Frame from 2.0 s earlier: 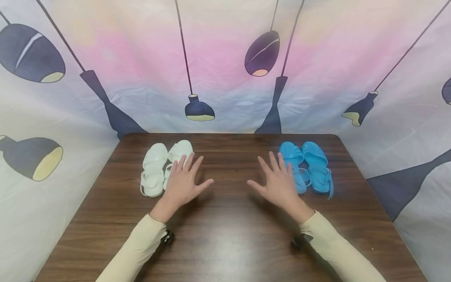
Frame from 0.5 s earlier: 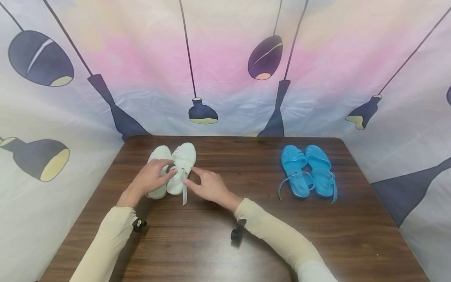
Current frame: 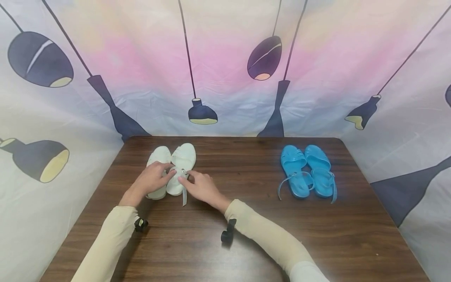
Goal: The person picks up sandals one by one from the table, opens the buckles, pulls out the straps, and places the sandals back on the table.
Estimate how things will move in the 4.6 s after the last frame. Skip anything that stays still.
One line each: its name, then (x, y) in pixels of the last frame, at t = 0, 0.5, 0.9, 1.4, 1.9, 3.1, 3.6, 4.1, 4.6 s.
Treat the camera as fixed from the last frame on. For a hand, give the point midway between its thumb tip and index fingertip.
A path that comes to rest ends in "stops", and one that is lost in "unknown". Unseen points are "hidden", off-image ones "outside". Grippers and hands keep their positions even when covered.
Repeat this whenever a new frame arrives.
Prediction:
white strappy sandal: (181, 168) (181, 168) (181, 169) (182, 167) (194, 161) (237, 180) (241, 186) stops
left hand: (168, 170) (168, 169) (168, 169) (172, 164) (183, 160) (226, 179) (230, 184) (231, 186) (231, 189)
right hand: (177, 175) (176, 174) (175, 175) (180, 173) (194, 168) (237, 186) (241, 190) (242, 194) (242, 195)

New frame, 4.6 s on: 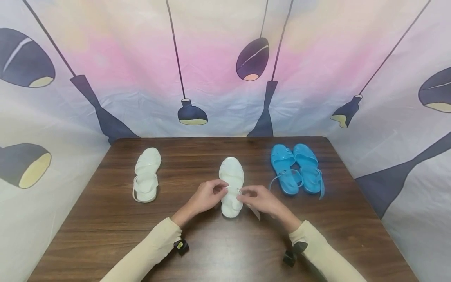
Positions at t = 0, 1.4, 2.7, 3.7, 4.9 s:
left hand: (222, 189) (234, 195) stops
right hand: (233, 194) (236, 199) (235, 197) (236, 198) (239, 202)

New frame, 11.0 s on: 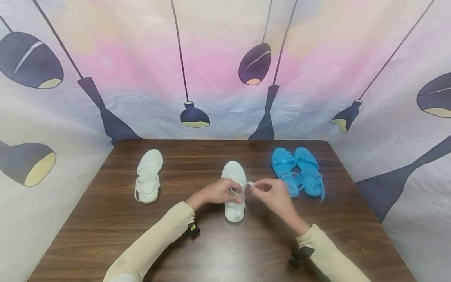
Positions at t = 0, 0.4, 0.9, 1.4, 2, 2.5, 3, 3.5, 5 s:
left hand: (238, 201) (238, 199) (237, 197) (233, 190) (232, 191) (233, 195) (228, 191) (234, 193) (235, 187)
right hand: (247, 189) (255, 195) (257, 207) (246, 194) (234, 196) stops

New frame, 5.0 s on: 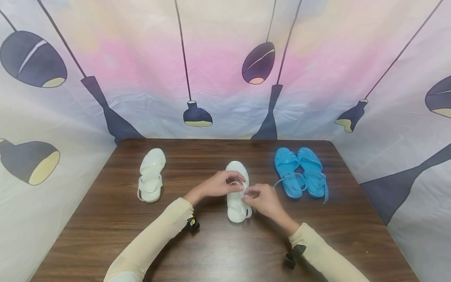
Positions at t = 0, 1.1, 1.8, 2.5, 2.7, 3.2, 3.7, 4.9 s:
left hand: (238, 187) (231, 194) (235, 198) (227, 195) (226, 194) (225, 192) (223, 187) (230, 179)

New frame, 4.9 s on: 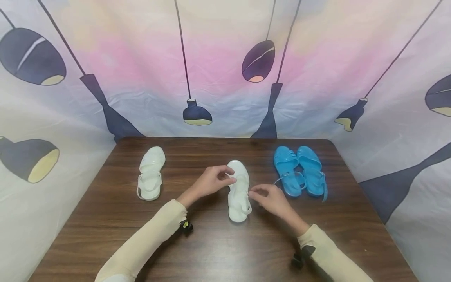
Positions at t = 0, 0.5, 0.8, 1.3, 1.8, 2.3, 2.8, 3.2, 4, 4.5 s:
white strappy sandal: (238, 190) (238, 190) (238, 190) (238, 191) (238, 191) (237, 187) (233, 179) (225, 170) (201, 163) (187, 165)
left hand: (229, 178) (226, 193) (228, 199) (228, 201) (228, 201) (226, 198) (222, 188) (214, 179) (189, 170) (162, 160)
right hand: (244, 193) (240, 193) (238, 196) (238, 198) (238, 197) (237, 194) (234, 184) (226, 175) (201, 167) (187, 168)

